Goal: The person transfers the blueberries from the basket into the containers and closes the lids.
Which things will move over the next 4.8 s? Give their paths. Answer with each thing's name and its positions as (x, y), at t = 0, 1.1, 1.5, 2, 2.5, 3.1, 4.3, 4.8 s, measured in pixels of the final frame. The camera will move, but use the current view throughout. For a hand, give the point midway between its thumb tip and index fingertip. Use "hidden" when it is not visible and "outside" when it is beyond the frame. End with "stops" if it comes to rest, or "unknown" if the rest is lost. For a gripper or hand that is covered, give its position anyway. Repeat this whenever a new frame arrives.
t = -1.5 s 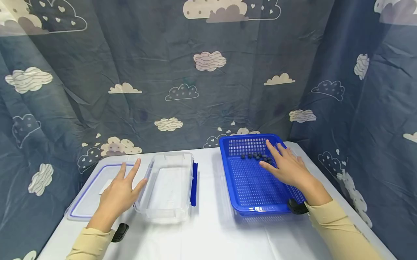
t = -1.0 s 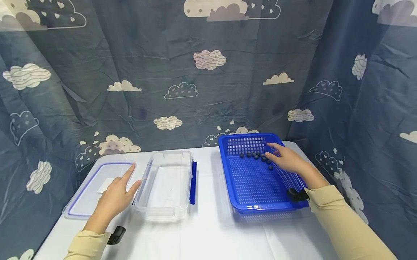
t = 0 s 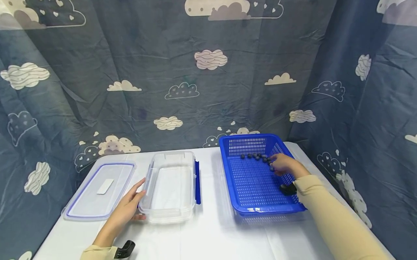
blueberry: (272, 169) hidden hidden (267, 167) (263, 161) (246, 153) (198, 151) (180, 158)
right hand: (277, 162) (277, 169) (276, 169) (273, 168) (270, 162) (252, 152) (204, 150) (185, 158)

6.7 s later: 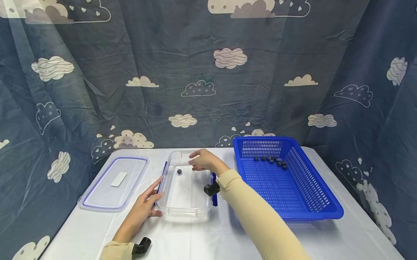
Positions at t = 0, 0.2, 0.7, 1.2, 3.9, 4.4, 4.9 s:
right hand: (195, 160) (198, 158) (208, 153) (227, 148) (289, 167) unknown

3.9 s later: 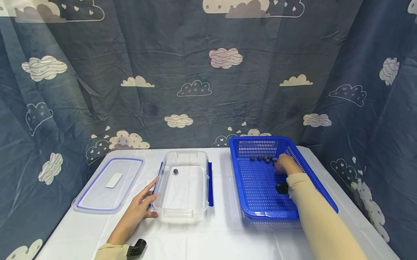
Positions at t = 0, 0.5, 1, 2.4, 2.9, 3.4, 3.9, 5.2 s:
blueberry: hidden hidden hidden (263, 158) (256, 154) (245, 150) (231, 148) (191, 158)

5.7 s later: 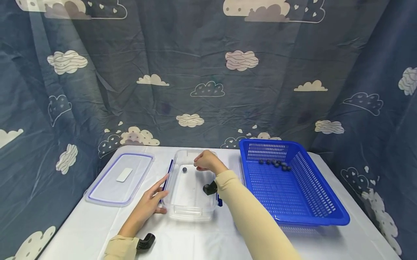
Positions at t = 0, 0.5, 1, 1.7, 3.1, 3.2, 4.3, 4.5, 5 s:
right hand: (200, 164) (199, 163) (202, 161) (208, 155) (240, 148) (244, 147) (277, 157) (282, 159) (289, 163)

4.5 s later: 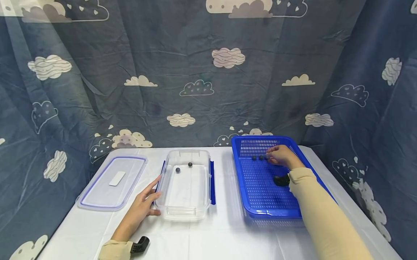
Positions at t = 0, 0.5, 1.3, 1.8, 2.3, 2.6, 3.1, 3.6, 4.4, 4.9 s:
blueberry: hidden hidden hidden hidden (271, 166) (270, 166) (268, 164) (265, 161) (258, 156) (252, 153)
right hand: (273, 154) (280, 158) (278, 164) (278, 166) (277, 167) (277, 166) (275, 165) (271, 161) (264, 157) (258, 154)

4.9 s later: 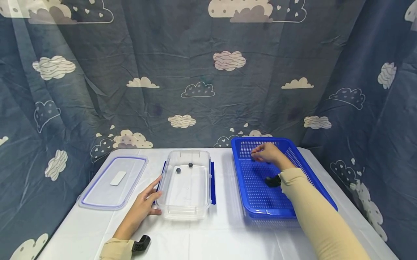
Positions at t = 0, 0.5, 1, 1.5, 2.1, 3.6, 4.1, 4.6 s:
blueberry: (252, 154) (242, 151) (231, 149) (215, 150) (199, 156) hidden (191, 164) (191, 164)
right hand: (257, 155) (247, 151) (237, 150) (221, 150) (205, 156) (192, 165) (196, 161) (201, 157)

